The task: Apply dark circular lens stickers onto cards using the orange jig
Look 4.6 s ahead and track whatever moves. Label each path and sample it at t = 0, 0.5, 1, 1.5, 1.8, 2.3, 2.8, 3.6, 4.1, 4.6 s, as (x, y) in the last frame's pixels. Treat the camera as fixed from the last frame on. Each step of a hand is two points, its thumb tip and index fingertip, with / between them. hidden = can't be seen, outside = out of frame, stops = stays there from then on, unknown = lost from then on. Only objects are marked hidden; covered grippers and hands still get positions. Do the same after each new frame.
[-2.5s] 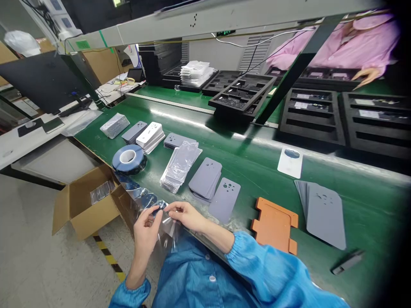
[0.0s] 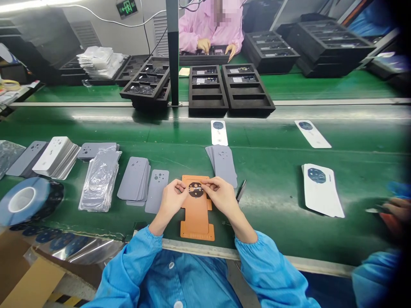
dark circular lens sticker: (196, 189) (198, 189) (200, 189) (198, 194) (194, 199) hidden hidden hidden hidden hidden
gray and white phone-shaped card: (225, 165) (225, 165) (225, 165) (225, 165) (227, 163) (189, 198) (197, 207) (195, 203) (193, 204) (192, 208)
left hand: (187, 190)/(186, 189) (188, 190)/(186, 190) (185, 191)/(185, 189) (186, 190)/(186, 190) (195, 191)/(193, 192) (192, 202)/(194, 194) (191, 212)/(188, 192) (183, 236)/(197, 221) (187, 237)/(197, 221) (184, 226)/(184, 207)
right hand: (202, 185)/(201, 184) (203, 186)/(203, 184) (209, 186)/(205, 183) (226, 188)/(219, 178) (237, 180)/(228, 172) (199, 208)/(193, 197) (204, 196)/(195, 181) (184, 217)/(186, 195) (185, 204)/(191, 185) (191, 217)/(195, 198)

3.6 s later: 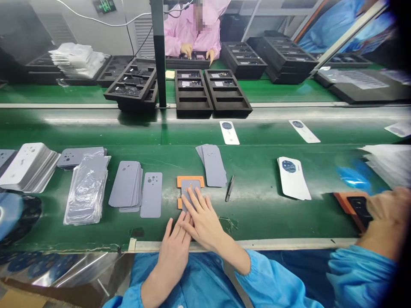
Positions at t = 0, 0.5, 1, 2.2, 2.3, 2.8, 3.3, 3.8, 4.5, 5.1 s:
dark circular lens sticker: hidden hidden hidden (183, 126) (183, 126) (199, 126) stops
gray and white phone-shaped card: (191, 202) (190, 202) (193, 200) (183, 132) (183, 133) (200, 133) stops
dark circular lens sticker: hidden hidden hidden hidden hidden hidden (44, 276) (79, 249) (82, 240) (177, 196)
clear sticker backing strip: (64, 269) (64, 269) (64, 269) (63, 282) (67, 278) (78, 274) (80, 271) (78, 254) (81, 265) (92, 250)
left hand: (182, 237)/(194, 220) (185, 237)/(194, 219) (183, 226)/(181, 207) (62, 296)/(70, 281) (56, 298)/(54, 288) (77, 275)/(52, 272) (88, 279)/(61, 271) (86, 254)/(82, 244) (66, 249)/(78, 242) (162, 209)/(162, 207)
right hand: (181, 218)/(182, 195) (181, 205)/(186, 185) (190, 217)/(191, 197) (178, 136)/(181, 134) (178, 138)/(181, 136) (125, 209)/(127, 205) (82, 268)/(84, 261) (84, 242)/(93, 241) (106, 226)/(108, 222) (183, 192)/(181, 191)

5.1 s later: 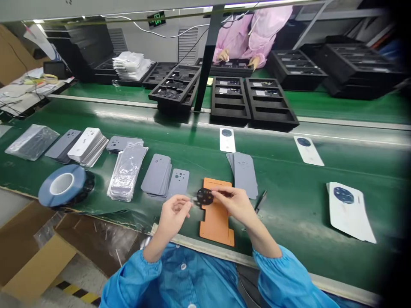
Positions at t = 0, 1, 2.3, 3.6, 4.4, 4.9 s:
dark circular lens sticker: (205, 196) (229, 190) (233, 190) (231, 193) hidden hidden
gray and white phone-shaped card: (245, 175) (245, 175) (245, 175) (245, 175) (216, 207) (219, 210)
left hand: (191, 203)/(190, 202) (211, 192)/(208, 192) (213, 193)/(208, 191) (212, 194)/(208, 192) (220, 204)/(218, 205) (216, 238)/(219, 217)
right hand: (212, 193)/(209, 192) (227, 190)/(223, 190) (228, 192)/(229, 191) (249, 199)/(241, 186) (231, 204)/(232, 187) (229, 198)/(227, 185)

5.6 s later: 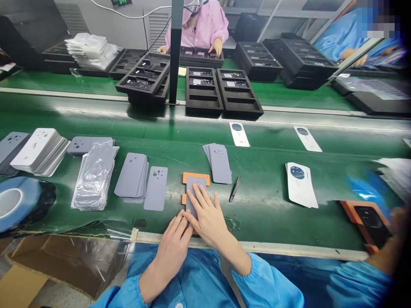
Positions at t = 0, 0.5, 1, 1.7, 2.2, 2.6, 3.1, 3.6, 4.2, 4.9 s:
dark circular lens sticker: hidden hidden hidden (183, 183) (193, 134) (199, 123) (217, 125) stops
gray and white phone-shaped card: (196, 200) (194, 198) (194, 199) (188, 199) (196, 144) (199, 130) (218, 133) stops
dark circular lens sticker: hidden hidden hidden hidden hidden hidden hidden (75, 248) (77, 231) (79, 232)
clear sticker backing strip: (109, 234) (109, 234) (109, 234) (109, 234) (109, 234) (79, 249) (84, 246) (86, 251) (86, 237) (86, 240)
left hand: (184, 233)/(194, 221) (185, 232)/(194, 219) (188, 222)/(186, 205) (175, 207)/(165, 191) (155, 217)/(159, 210) (91, 246)/(96, 261) (108, 229)/(115, 228) (99, 259)/(105, 259) (78, 243)/(75, 234) (83, 243)/(74, 239)
right hand: (186, 211)/(186, 192) (181, 198)/(186, 180) (198, 211)/(197, 195) (189, 209)/(188, 195) (192, 149)/(192, 142) (192, 136)/(193, 133) (135, 187)/(139, 184) (82, 249)/(85, 238) (86, 238)/(90, 226) (94, 235)/(92, 217)

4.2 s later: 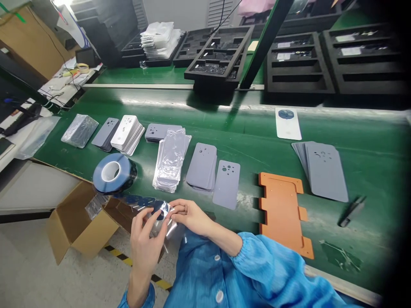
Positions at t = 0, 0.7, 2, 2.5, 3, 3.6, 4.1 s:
dark circular lens sticker: (161, 210) (161, 211) (216, 218) (287, 194) stops
left hand: (163, 221)/(161, 212) (165, 222)/(156, 215) (206, 214)/(207, 212) (267, 204)/(263, 197) (279, 194)/(272, 192) stops
right hand: (169, 218)/(168, 208) (174, 218)/(168, 199) (227, 213)/(221, 210) (300, 189)/(288, 188) (304, 188)/(290, 188) (302, 187)/(298, 189) (303, 191)/(302, 192)

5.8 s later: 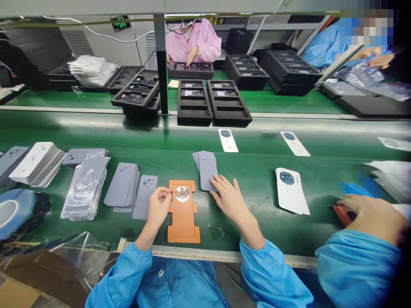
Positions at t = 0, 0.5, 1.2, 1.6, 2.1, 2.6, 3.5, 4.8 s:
dark circular lens sticker: (182, 193) (179, 196) hidden hidden hidden hidden hidden (168, 146)
gray and white phone-shaped card: (208, 170) (207, 173) (183, 203) (184, 209) (183, 209) (183, 206) (183, 209) (176, 154)
left hand: (171, 196)/(170, 194) (175, 200)/(174, 199) (172, 218)/(171, 202) (169, 223)/(173, 207) (174, 242)/(184, 228) (175, 241)/(185, 228) (176, 238)/(184, 226) (138, 217)/(139, 206)
right hand: (214, 190)/(209, 180) (216, 190)/(207, 184) (190, 203)/(193, 179) (190, 201)/(184, 179) (190, 201)/(182, 182) (170, 219)/(175, 196) (185, 210)/(189, 197) (177, 160)/(179, 156)

